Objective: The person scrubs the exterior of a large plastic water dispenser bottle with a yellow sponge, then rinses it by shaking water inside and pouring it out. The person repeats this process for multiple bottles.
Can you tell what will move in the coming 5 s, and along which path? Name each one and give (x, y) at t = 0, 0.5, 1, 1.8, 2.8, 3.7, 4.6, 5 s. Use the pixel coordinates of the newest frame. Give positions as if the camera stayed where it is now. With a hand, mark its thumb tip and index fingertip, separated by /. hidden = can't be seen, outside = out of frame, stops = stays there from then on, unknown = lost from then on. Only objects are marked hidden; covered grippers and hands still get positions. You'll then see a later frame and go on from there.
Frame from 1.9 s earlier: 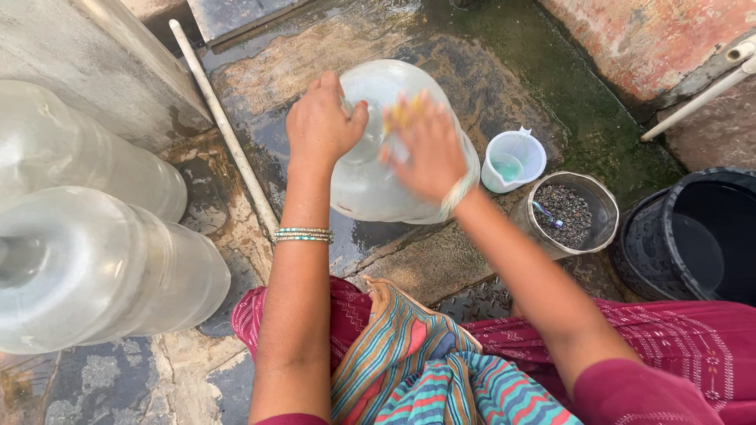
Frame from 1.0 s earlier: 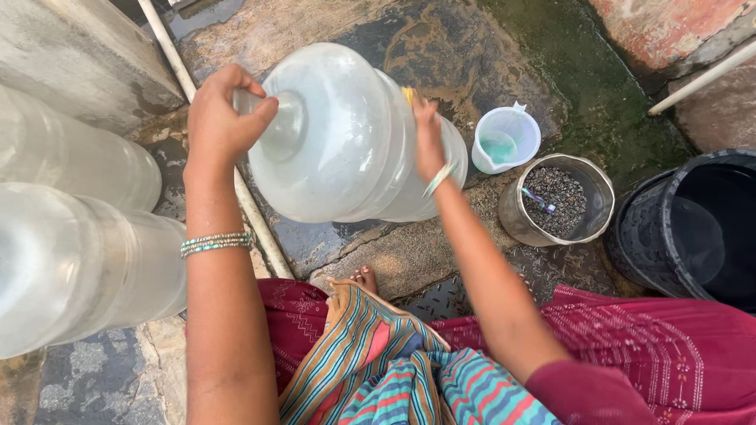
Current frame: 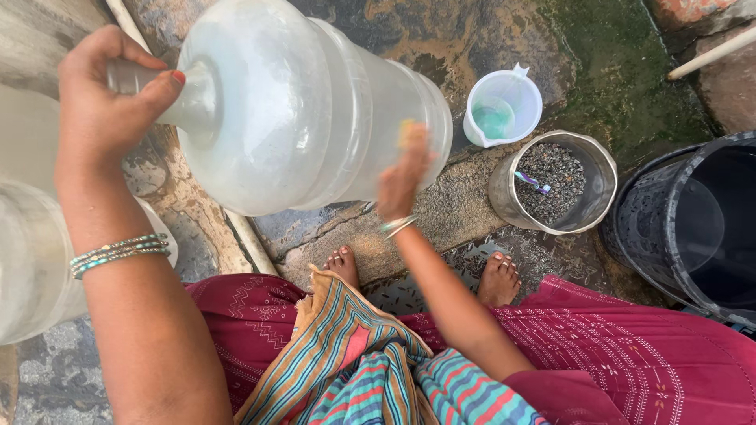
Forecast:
yellow sponge: (410, 132) (387, 127) (358, 120) hidden (412, 108) (356, 149) (410, 125) (398, 121)
left hand: (175, 81)/(153, 76) (163, 84)/(149, 70) (162, 79)/(141, 76) (172, 85)/(154, 80) (157, 86)/(135, 84) (161, 76)/(138, 80) (149, 83)/(129, 88) (140, 80)/(122, 89)
right hand: (392, 170)/(414, 130) (490, 147)/(445, 137) (376, 177)/(389, 113) (482, 138)/(484, 137) (406, 128)/(418, 83) (345, 193)/(351, 141) (391, 151)/(412, 125) (474, 140)/(429, 140)

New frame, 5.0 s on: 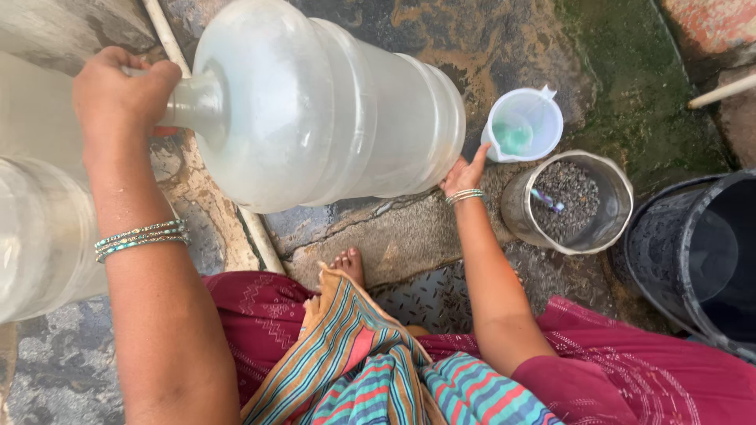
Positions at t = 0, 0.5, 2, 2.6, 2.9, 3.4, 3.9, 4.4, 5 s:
large clear plastic water bottle: (331, 112) (337, 120) (356, 122) (351, 123) (358, 133) (365, 140) (364, 135) (357, 125) (342, 114)
yellow sponge: (420, 121) (404, 112) (365, 185) (372, 202) (380, 59) (395, 65) (329, 165) (382, 199) (395, 150)
left hand: (166, 65)/(147, 74) (209, 70)/(159, 55) (233, 48)/(208, 45) (226, 51)/(204, 50) (251, 64)/(224, 59) (283, 54)/(254, 33) (287, 56)/(253, 44) (259, 57)/(224, 46) (214, 65)/(183, 57)
right hand: (491, 144)/(445, 142) (403, 156)/(413, 113) (327, 243)/(371, 170) (338, 250)/(380, 180) (384, 111)/(382, 42) (368, 140)/(380, 77) (312, 248)/(306, 169) (335, 257)/(374, 195) (383, 215)/(409, 152)

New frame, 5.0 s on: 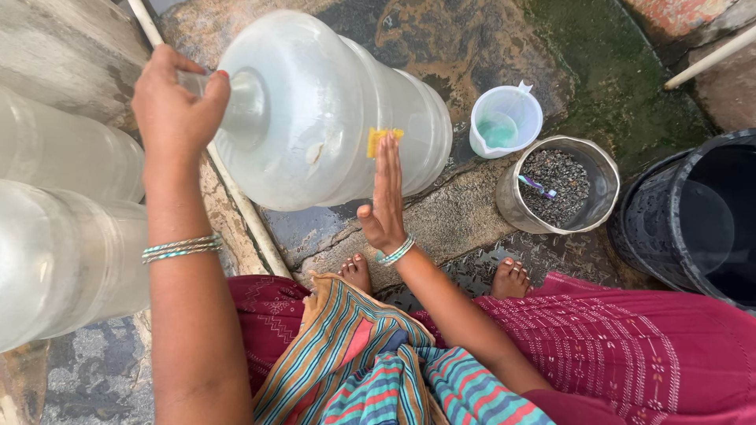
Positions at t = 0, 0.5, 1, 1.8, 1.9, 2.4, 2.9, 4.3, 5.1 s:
large clear plastic water bottle: (333, 116) (328, 119) (332, 130) (342, 118) (342, 119) (340, 115) (336, 112) (355, 108) (310, 132)
yellow sponge: (383, 142) (418, 128) (446, 117) (373, 159) (367, 163) (390, 147) (363, 170) (301, 162) (412, 141)
left hand: (220, 82)/(195, 79) (184, 91)/(167, 91) (195, 90)/(174, 98) (214, 74)/(188, 51) (216, 72)/(197, 63) (229, 74)/(201, 70) (244, 62)/(210, 56) (267, 55)/(253, 49) (129, 111)/(128, 117)
right hand: (378, 200)/(396, 144) (473, 131)/(428, 140) (450, 130)/(448, 112) (360, 216)/(376, 165) (358, 220)/(375, 167) (377, 200)/(391, 147) (356, 218)/(370, 157) (303, 228)/(298, 172) (446, 127)/(437, 132)

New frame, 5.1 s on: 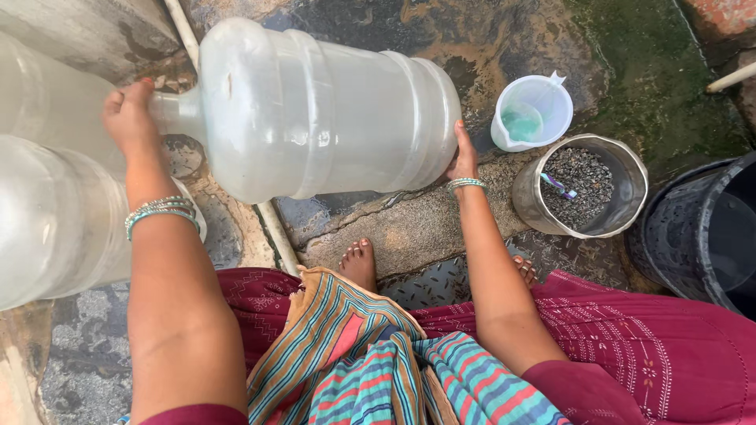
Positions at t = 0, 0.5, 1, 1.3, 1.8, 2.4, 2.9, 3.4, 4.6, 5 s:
large clear plastic water bottle: (325, 116) (338, 140) (335, 139) (328, 134) (330, 135) (328, 119) (331, 121) (334, 113) (328, 110) (332, 118)
yellow sponge: (428, 131) (471, 126) (484, 112) (491, 103) (432, 149) (432, 77) (426, 173) hidden (419, 124) (422, 70)
left hand: (145, 81)/(144, 88) (322, 87)/(285, 77) (391, 115)/(369, 87) (394, 111)/(367, 77) (398, 100)/(369, 73) (391, 92)/(367, 64) (393, 88)/(369, 64) (394, 81)/(370, 60) (396, 64)/(373, 57) (401, 69)/(379, 60)
right hand: (463, 120)/(452, 125) (468, 121)/(470, 132) (501, 148)/(497, 144) (491, 103)/(496, 102) (434, 165)/(439, 135) (468, 83)/(443, 83) (408, 218)/(396, 177) (457, 146)/(436, 144) (410, 169)/(419, 128) (427, 94)/(429, 79)

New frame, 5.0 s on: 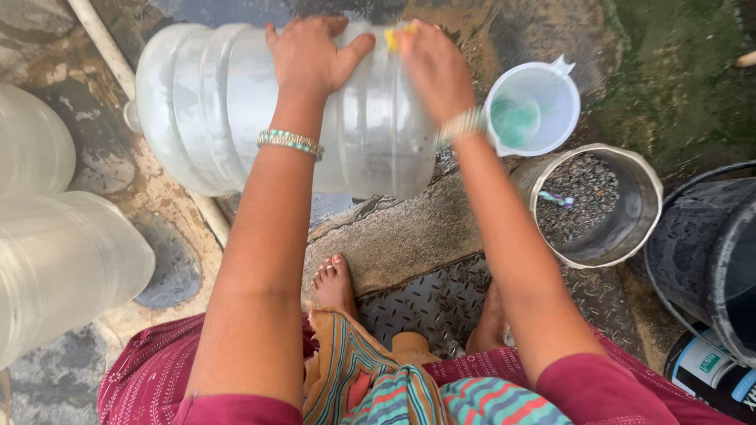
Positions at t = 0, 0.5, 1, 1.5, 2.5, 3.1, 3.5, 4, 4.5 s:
large clear plastic water bottle: (286, 111) (287, 121) (285, 122) (320, 142) (354, 132) (360, 125) (357, 116) (359, 128) (354, 130)
yellow sponge: (398, 38) (387, 54) (376, 72) (395, 110) (418, 53) (408, 123) (478, 106) (499, 35) (372, 76)
left hand: (369, 43)/(341, 26) (369, 56)/(340, 27) (350, 59)/(336, 32) (323, 90)/(309, 73) (266, 124)/(220, 111) (264, 110)/(220, 98) (234, 104)/(205, 93) (260, 131)/(219, 123) (244, 120)/(214, 114)
right hand: (405, 71)/(407, 49) (511, 120)/(517, 112) (387, 116)/(383, 83) (374, 158)/(407, 100) (361, 98)/(397, 53) (358, 159)/(402, 112) (423, 142)/(475, 100) (447, 56)/(506, 38) (335, 118)/(362, 65)

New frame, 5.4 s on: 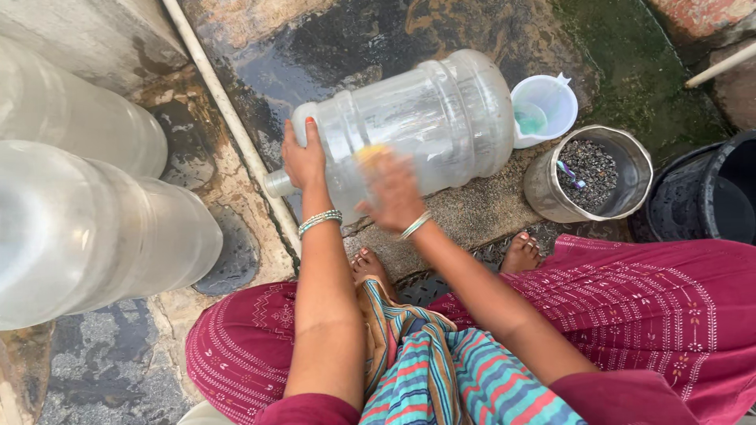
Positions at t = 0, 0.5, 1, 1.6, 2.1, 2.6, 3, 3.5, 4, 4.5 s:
large clear plastic water bottle: (402, 133) (396, 130) (383, 127) (385, 132) (388, 131) (390, 131) (389, 131) (391, 125) (397, 152) (397, 144)
yellow sponge: (373, 156) (462, 116) (528, 86) (506, 68) (420, 88) (377, 160) (348, 195) (519, 97) (445, 94) (476, 101)
left hand: (312, 123)/(285, 122) (289, 147)/(278, 141) (302, 132)/(269, 134) (303, 131)/(274, 135) (310, 129)/(277, 131) (312, 127)/(280, 128) (311, 126)/(279, 127) (289, 159)/(281, 159) (312, 143)/(283, 145) (308, 125)/(282, 131)
right hand: (369, 194)/(375, 157) (485, 123)/(506, 113) (528, 93)/(534, 86) (505, 71)/(511, 66) (398, 126)/(412, 92) (398, 169)/(386, 161) (368, 190)/(363, 185) (521, 98)/(522, 95) (421, 126)/(445, 98) (437, 128)/(463, 97)

